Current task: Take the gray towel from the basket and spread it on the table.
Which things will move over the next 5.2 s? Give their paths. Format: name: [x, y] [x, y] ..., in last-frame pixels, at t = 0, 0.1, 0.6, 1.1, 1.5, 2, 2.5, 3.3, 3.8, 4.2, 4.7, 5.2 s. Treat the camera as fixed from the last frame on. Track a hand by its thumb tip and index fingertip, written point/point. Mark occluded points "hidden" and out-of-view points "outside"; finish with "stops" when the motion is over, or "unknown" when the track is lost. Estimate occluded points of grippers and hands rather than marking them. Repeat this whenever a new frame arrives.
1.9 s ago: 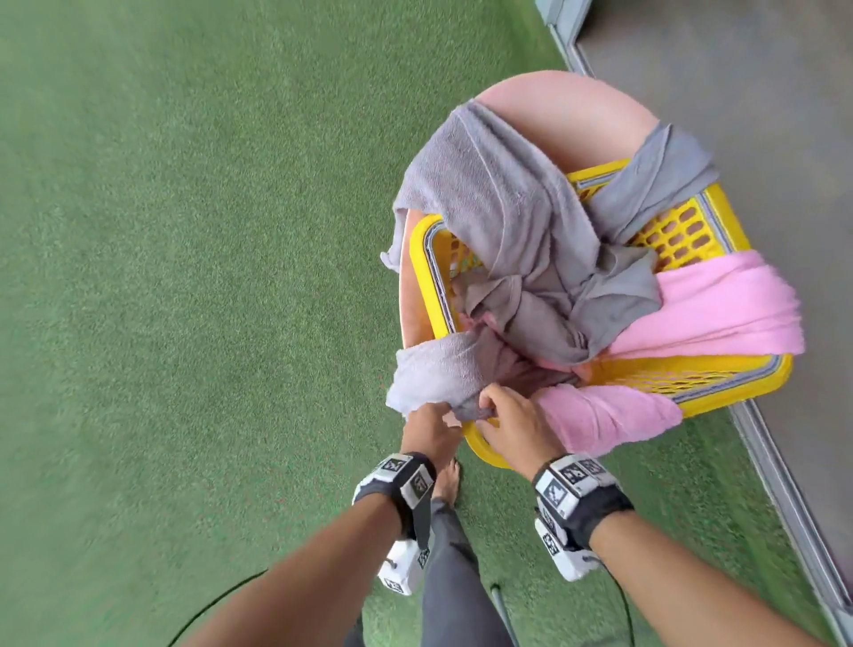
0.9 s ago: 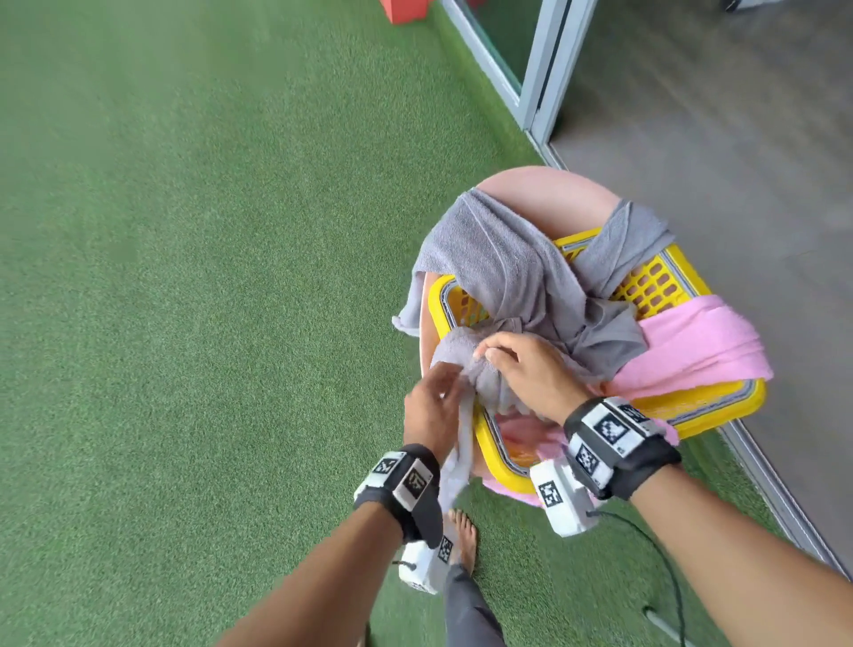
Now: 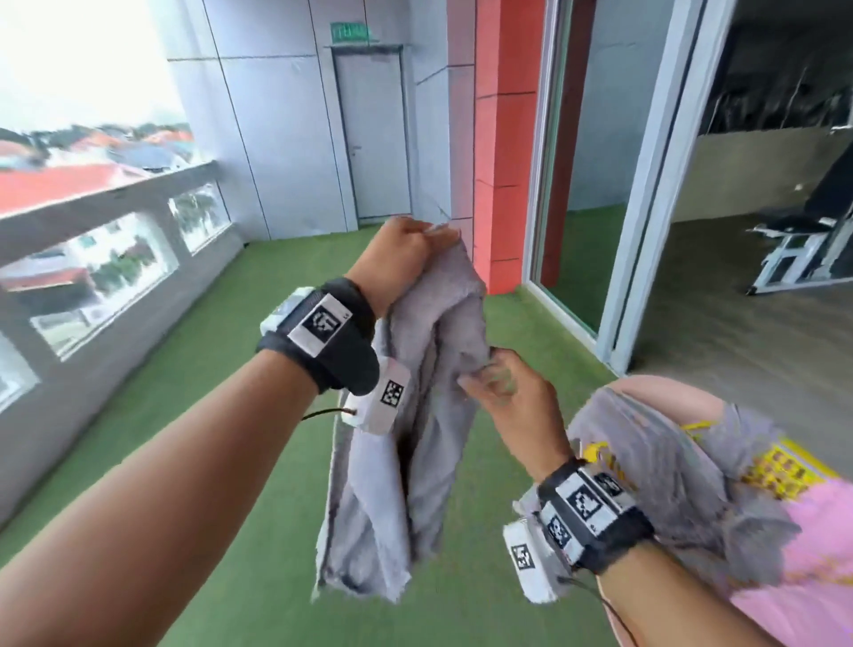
light gray towel: [420, 414] [385, 434] [389, 532] [456, 537] [461, 606] [477, 580] [514, 602] [529, 595] [535, 582] [516, 607] [532, 572] [506, 637]
left hand: [459, 233]/[454, 247] [429, 245]/[426, 260] [360, 429]/[359, 415] [445, 488]/[439, 519] [481, 401]/[484, 420] [486, 427]/[501, 407] [504, 434]/[502, 445] [540, 486]/[541, 473] [536, 474]/[536, 464] [515, 406]/[520, 419] [557, 429]/[527, 454] [550, 464]/[521, 485]
right hand: [457, 381]/[469, 369] [457, 378]/[455, 378] [371, 345]/[366, 352] [434, 325]/[427, 333] [467, 469]/[484, 468] [513, 415]/[509, 420] [517, 435]/[515, 447] [545, 409]/[535, 421] [547, 404]/[536, 413] [549, 415]/[555, 415] [595, 412]/[590, 428] [546, 473]/[537, 478]

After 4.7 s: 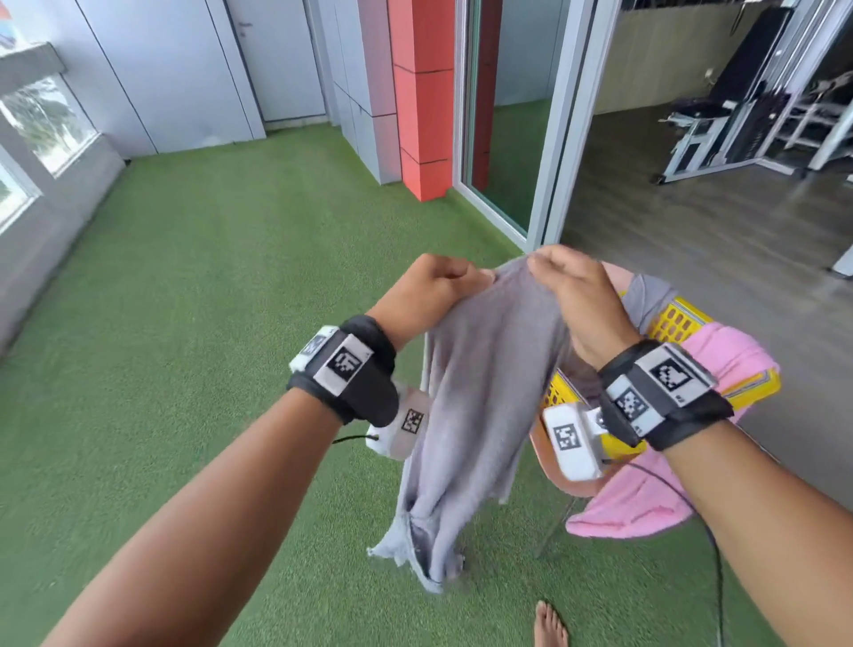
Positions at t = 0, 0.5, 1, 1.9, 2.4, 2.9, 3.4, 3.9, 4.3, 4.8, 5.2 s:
light gray towel: [473, 407] [455, 462] [452, 456] [465, 443] [458, 437] [473, 444] [474, 439] [470, 427] [485, 433] [581, 457] [779, 572]
left hand: [490, 278]/[463, 306] [485, 311]/[459, 337] [458, 293]/[462, 316] [457, 282]/[469, 309] [474, 303]/[461, 332] [517, 303]/[511, 324] [480, 262]/[498, 284] [427, 212]/[414, 261] [493, 261]/[472, 294] [617, 290]/[594, 323] outside
right hand: [525, 259]/[521, 277] [482, 323]/[474, 330] [490, 316]/[481, 330] [483, 304]/[486, 325] [494, 334]/[495, 344] [503, 279]/[492, 282] [492, 295]/[487, 294] [491, 305]/[490, 325] [519, 313]/[514, 333] [688, 397]/[688, 428] outside

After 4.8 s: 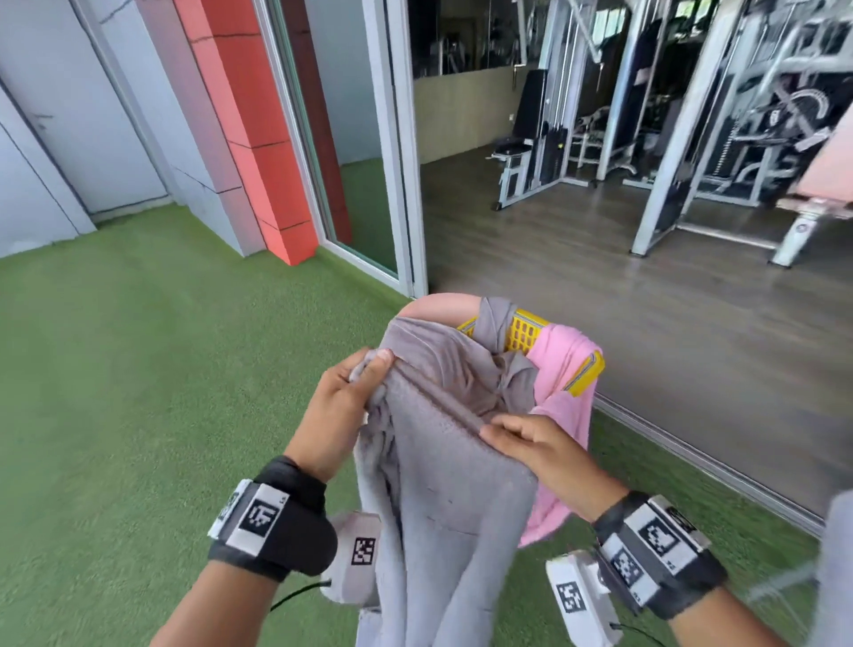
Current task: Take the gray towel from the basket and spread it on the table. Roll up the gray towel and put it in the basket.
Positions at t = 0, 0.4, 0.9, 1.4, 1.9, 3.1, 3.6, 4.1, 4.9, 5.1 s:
light gray towel: [440, 500] [613, 541] [705, 552] [638, 459] [797, 551] outside outside hidden outside outside
left hand: [393, 354]/[389, 386] [666, 415]/[666, 422] [793, 458]/[747, 473] [739, 341]/[718, 360] [799, 645]/outside outside unknown
right hand: [478, 429]/[488, 456] [692, 456]/[711, 479] [791, 467]/[797, 472] [804, 327]/[787, 318] outside outside unknown

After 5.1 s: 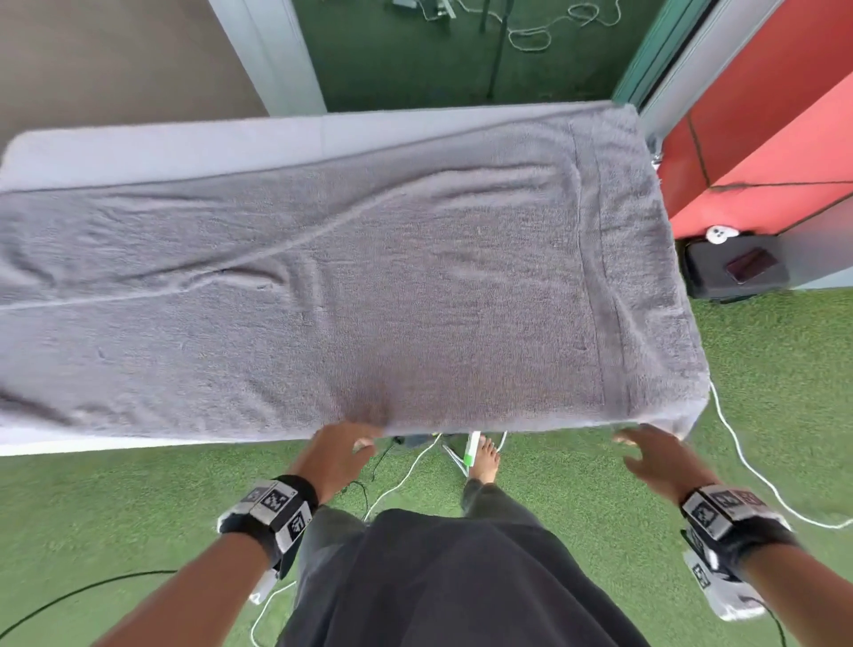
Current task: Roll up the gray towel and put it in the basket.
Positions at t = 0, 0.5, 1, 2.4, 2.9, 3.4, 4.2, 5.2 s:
light gray towel: [346, 293] [346, 293] [318, 287] hidden hidden [56, 244] [73, 235] [66, 218]
left hand: [374, 443]/[381, 433] [95, 459]/[112, 423] outside unknown
right hand: [624, 455]/[611, 435] [234, 430]/[235, 417] [122, 447]/[111, 417] unknown

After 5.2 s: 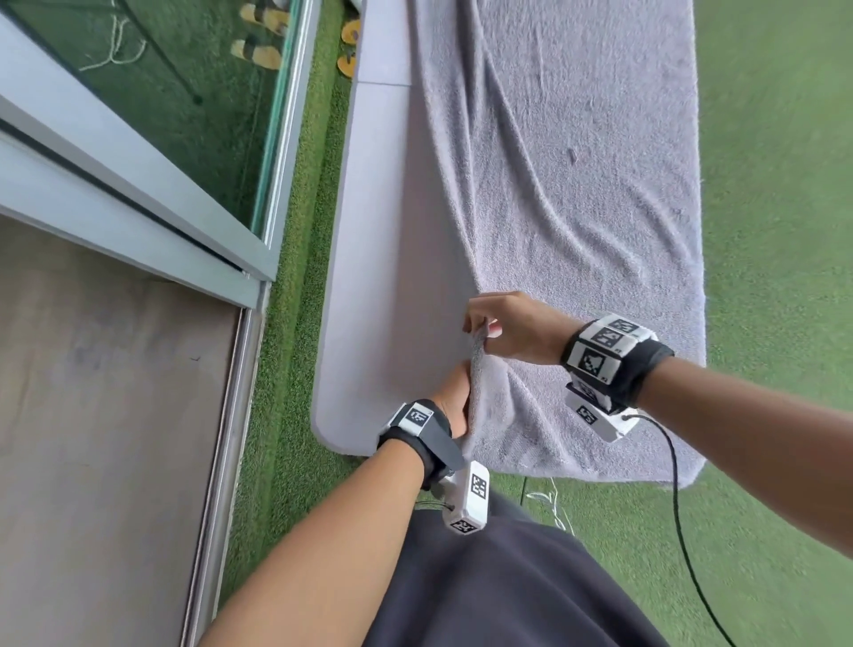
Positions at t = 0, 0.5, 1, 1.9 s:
light gray towel: [580, 187] [582, 191] [591, 183] [473, 193]
left hand: [475, 367]/[489, 378] [489, 347]/[505, 365] [489, 335]/[504, 334] [283, 377]/[262, 401]
right hand: [484, 341]/[472, 338] [484, 346]/[477, 341] [491, 339]/[484, 333] [319, 306]/[321, 281]

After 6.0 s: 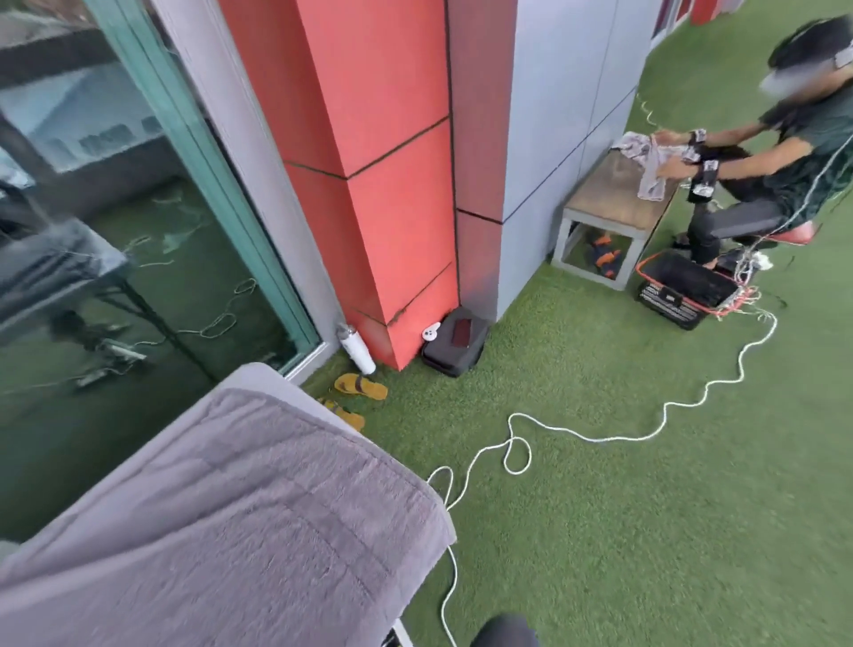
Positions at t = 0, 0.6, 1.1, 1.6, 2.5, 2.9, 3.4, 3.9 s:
light gray towel: [227, 540] [227, 540] [227, 540] [227, 540] [119, 528] [106, 531] [115, 535] [138, 538]

